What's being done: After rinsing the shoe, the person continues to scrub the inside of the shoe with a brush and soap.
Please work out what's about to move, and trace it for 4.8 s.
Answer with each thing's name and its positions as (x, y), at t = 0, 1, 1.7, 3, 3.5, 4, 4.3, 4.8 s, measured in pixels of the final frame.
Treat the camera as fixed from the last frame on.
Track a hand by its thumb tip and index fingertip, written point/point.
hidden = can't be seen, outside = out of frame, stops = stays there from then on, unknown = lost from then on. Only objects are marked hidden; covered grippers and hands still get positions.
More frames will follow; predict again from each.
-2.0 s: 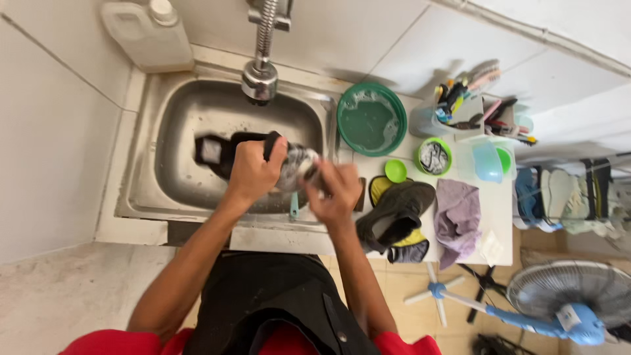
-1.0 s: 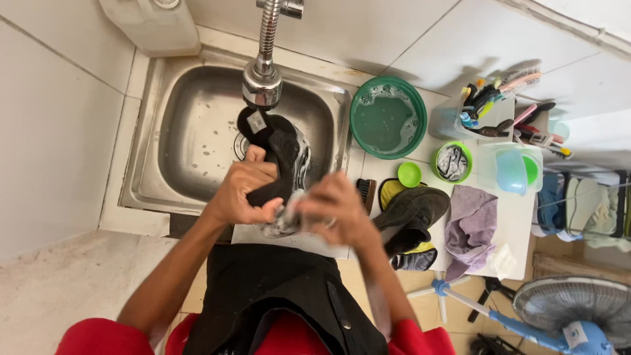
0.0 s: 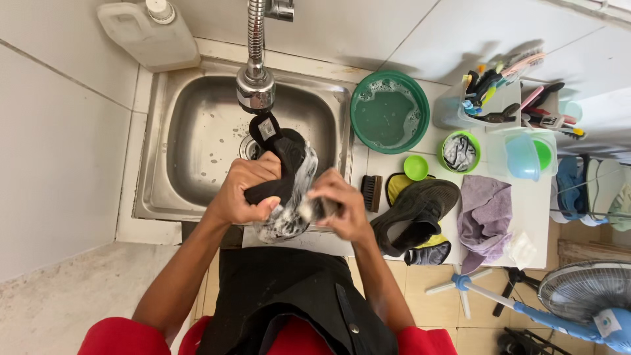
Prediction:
black shoe: (284, 177) (268, 172) (248, 205) (269, 200) (227, 160) (215, 157) (221, 161) (229, 143)
brown scrub brush with white bristles: (319, 208) (287, 232) (279, 195) hidden (242, 153) (242, 153) (242, 153) hidden
left hand: (282, 199)/(262, 212) (268, 198)/(248, 213) (236, 198)/(230, 205) (245, 240)/(237, 245) (244, 179)/(238, 177) (223, 175)/(213, 177) (222, 175)/(219, 171) (263, 187)/(250, 179)
right hand: (316, 227)/(309, 197) (288, 256)/(282, 227) (281, 219)/(279, 199) (273, 179)/(267, 172) (275, 113)/(280, 79) (259, 25)/(277, 6) (257, 135)/(252, 134) (257, 122)/(261, 145)

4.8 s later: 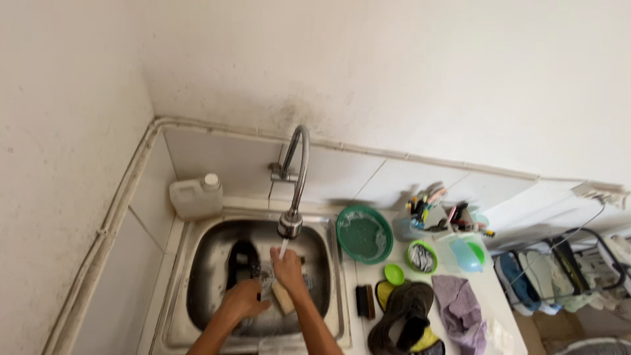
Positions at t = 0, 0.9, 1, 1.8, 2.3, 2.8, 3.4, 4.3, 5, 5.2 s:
black shoe: (244, 271) (247, 269) (244, 269) (247, 254) (241, 254) (247, 277) (221, 289) (219, 292) (222, 286) (223, 285)
teal long-handled brush: (308, 282) (308, 282) (308, 282) (308, 282) (308, 282) (308, 282) (308, 282) (308, 282) (282, 298) (286, 293)
left hand: (273, 307)/(260, 302) (267, 278)/(255, 288) (263, 260)/(251, 280) (231, 219)/(222, 237) (233, 223)/(238, 231) (248, 259)/(242, 273) (199, 271)/(199, 273) (237, 328)/(217, 329) (229, 317)/(223, 307) (227, 328)/(227, 319)
right hand: (272, 249)/(276, 267) (280, 261)/(266, 263) (279, 255)/(268, 257) (276, 269)/(264, 279) (282, 258)/(264, 261) (281, 247)/(271, 250) (280, 251)/(274, 256) (275, 288)/(285, 281) (269, 288)/(272, 273) (269, 272)/(264, 274)

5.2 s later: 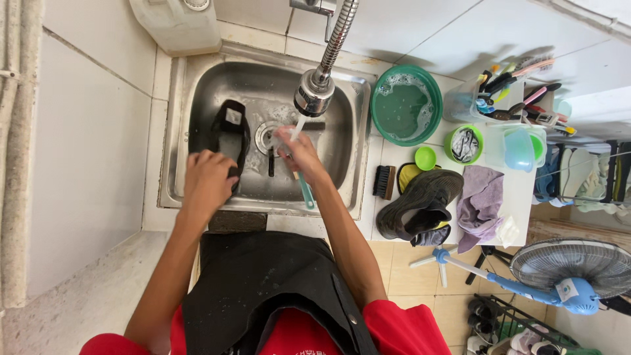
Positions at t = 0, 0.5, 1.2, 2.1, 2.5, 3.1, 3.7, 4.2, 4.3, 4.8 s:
black shoe: (229, 141) (237, 123) (232, 138) (240, 136) (241, 135) (268, 148) (270, 148) (272, 152) (272, 151) (265, 153)
teal long-handled brush: (300, 176) (281, 143) (336, 131) (320, 166) (347, 164) (406, 106) (405, 114) (398, 110) (396, 110) (303, 161)
thin black brush: (271, 160) (271, 160) (271, 160) (267, 149) (302, 134) (305, 126) stops
left hand: (236, 185)/(235, 176) (260, 176)/(259, 161) (240, 183)/(238, 167) (257, 185)/(255, 170) (260, 184)/(261, 170) (283, 156)/(282, 147) (236, 157)/(246, 112) (240, 151)/(256, 117) (243, 152)/(257, 116) (251, 163)/(256, 114)
right hand: (281, 136)/(276, 137) (284, 125)/(271, 150) (317, 83)/(320, 60) (256, 164)/(259, 154) (305, 162)/(319, 145) (386, 132)/(400, 113) (389, 143)/(394, 134) (391, 136)/(395, 126) (391, 134)/(394, 126) (326, 182)/(327, 180)

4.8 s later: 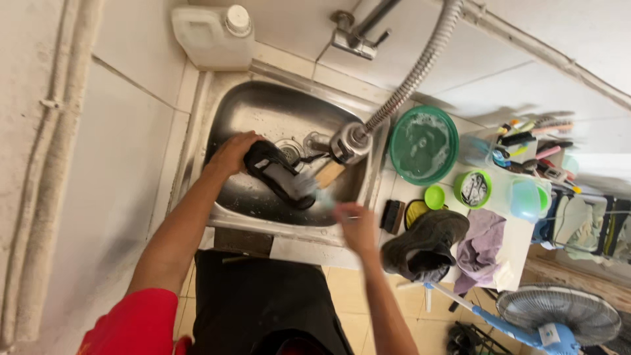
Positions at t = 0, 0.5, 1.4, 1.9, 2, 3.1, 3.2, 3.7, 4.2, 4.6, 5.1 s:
black shoe: (279, 176) (283, 170) (277, 165) (273, 164) (271, 161) (285, 158) (276, 168) (289, 169) (277, 159) (279, 158) (274, 162)
teal long-handled brush: (320, 195) (272, 167) (261, 154) (285, 182) (280, 169) (300, 174) (296, 192) (407, 173) (341, 178) (276, 160) (277, 174)
left hand: (264, 183)/(276, 135) (264, 177)/(275, 139) (257, 157)/(281, 121) (273, 144)/(278, 111) (262, 154)/(279, 122) (254, 169)/(274, 128) (244, 167)/(268, 126) (286, 164)/(286, 165) (264, 162)/(243, 126) (263, 150)/(285, 126) (260, 148)/(285, 122)
right hand: (336, 212)/(337, 210) (269, 174)/(267, 176) (258, 161)/(257, 166) (296, 200)/(296, 200) (278, 181)/(277, 174) (306, 197)/(303, 194) (304, 204)/(301, 201) (408, 190)/(407, 186) (347, 195)/(344, 190) (285, 183)/(281, 171) (285, 193)/(282, 187)

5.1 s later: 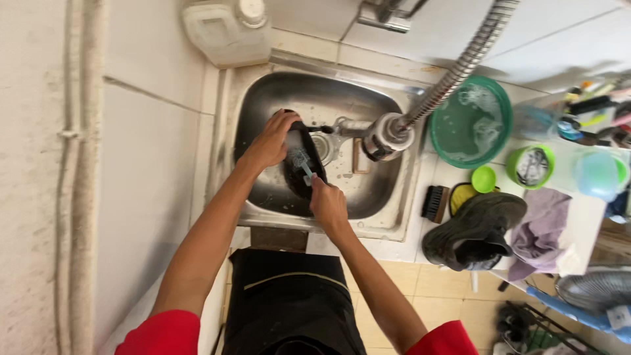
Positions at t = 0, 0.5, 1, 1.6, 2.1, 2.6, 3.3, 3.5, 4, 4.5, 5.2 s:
black shoe: (302, 158) (300, 155) (294, 200) (303, 196) (320, 163) (325, 162) (323, 157) (321, 154) (329, 153) (330, 166) (331, 159)
teal long-handled brush: (306, 169) (295, 151) (292, 129) (340, 119) (404, 138) (455, 135) (315, 175) (312, 167) (315, 157) (323, 172) (326, 177)
thin black brush: (319, 129) (319, 129) (278, 152) (337, 157) (396, 161) stops
left hand: (286, 144)/(310, 114) (289, 150)/(310, 119) (268, 193)/(277, 191) (279, 191)/(295, 179) (318, 169)/(304, 156) (320, 151)/(315, 128) (319, 135)/(318, 118) (314, 135)/(314, 119) (310, 137)/(311, 123) (321, 147)/(323, 140) (325, 150)/(329, 143)
right hand: (315, 188)/(312, 181) (299, 169)/(295, 164) (295, 148)/(292, 139) (343, 145)/(353, 142) (408, 162)/(413, 152) (448, 161)/(454, 147) (321, 193)/(316, 179) (319, 186)/(313, 171) (322, 178)/(313, 166) (330, 183)/(325, 167) (330, 179)/(322, 177)

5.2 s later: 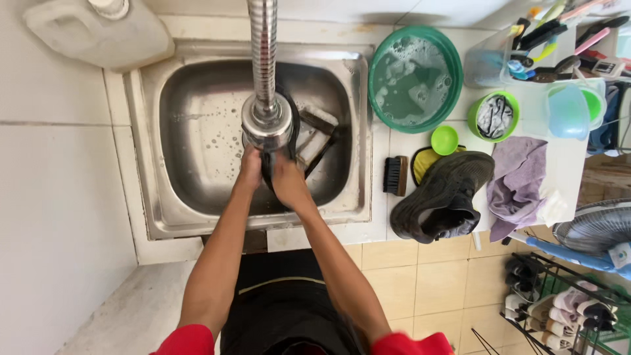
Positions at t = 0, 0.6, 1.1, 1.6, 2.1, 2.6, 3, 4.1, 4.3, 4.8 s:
black shoe: (279, 143) (282, 147) (285, 128) (270, 142) (263, 142) (269, 155) (272, 142) (280, 149) (281, 148) (282, 157)
teal long-handled brush: (275, 163) (269, 165) (265, 169) (262, 172) (261, 173) (400, 101) (311, 163) (261, 169) stops
left hand: (268, 135)/(275, 126) (275, 126)/(266, 132) (274, 124)/(264, 118) (249, 135)/(245, 125) (233, 122)/(240, 106) (259, 165)/(255, 140) (263, 184)/(249, 143) (257, 185)/(257, 142) (257, 182)/(253, 141) (259, 188)/(264, 147)
right hand: (278, 165)/(272, 164) (278, 184)/(272, 169) (279, 155)/(272, 138) (272, 187)/(265, 174) (275, 189)/(268, 202) (402, 135)/(407, 114) (333, 190)/(331, 191) (281, 183)/(288, 188) (285, 181)/(294, 187) (279, 177)/(296, 190)

